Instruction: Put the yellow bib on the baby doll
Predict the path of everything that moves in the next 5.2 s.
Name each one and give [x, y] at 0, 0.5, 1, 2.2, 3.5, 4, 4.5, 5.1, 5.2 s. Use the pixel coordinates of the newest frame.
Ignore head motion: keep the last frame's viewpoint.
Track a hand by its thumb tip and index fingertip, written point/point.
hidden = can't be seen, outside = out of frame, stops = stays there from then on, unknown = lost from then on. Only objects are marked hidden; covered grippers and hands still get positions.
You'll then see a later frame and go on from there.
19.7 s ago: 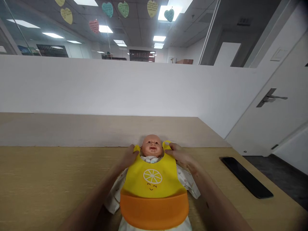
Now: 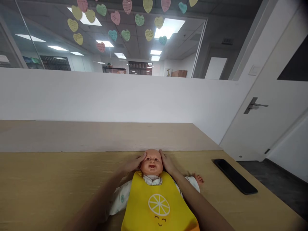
yellow and orange bib: [159, 208] [161, 206] outside hidden hidden hidden hidden hidden hidden
baby doll in white pajamas: [155, 191] [157, 188] outside hidden hidden hidden hidden hidden hidden
right hand: [160, 149]/[157, 161] [161, 156]/[157, 163] [167, 163]/[158, 166] outside outside outside outside outside outside

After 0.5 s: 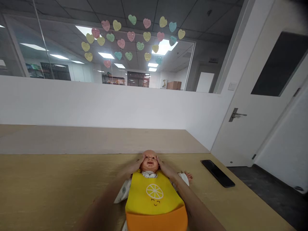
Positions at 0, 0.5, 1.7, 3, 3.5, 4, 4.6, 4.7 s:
yellow and orange bib: [155, 202] outside hidden outside outside outside hidden hidden
baby doll in white pajamas: [152, 186] [153, 215] hidden outside outside outside outside outside
right hand: [156, 157]/[153, 165] [161, 159]/[154, 163] outside outside outside outside outside outside

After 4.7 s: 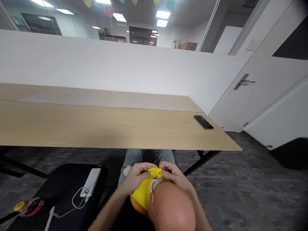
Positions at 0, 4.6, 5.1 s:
yellow and orange bib: [142, 195] [157, 129] [154, 123]
baby doll in white pajamas: [158, 193] [155, 116] [155, 116]
left hand: [153, 174]/[157, 168] [148, 113]/[149, 115] [146, 104]/[145, 109]
right hand: [161, 172]/[162, 173] [165, 112]/[163, 113] [174, 94]/[175, 99]

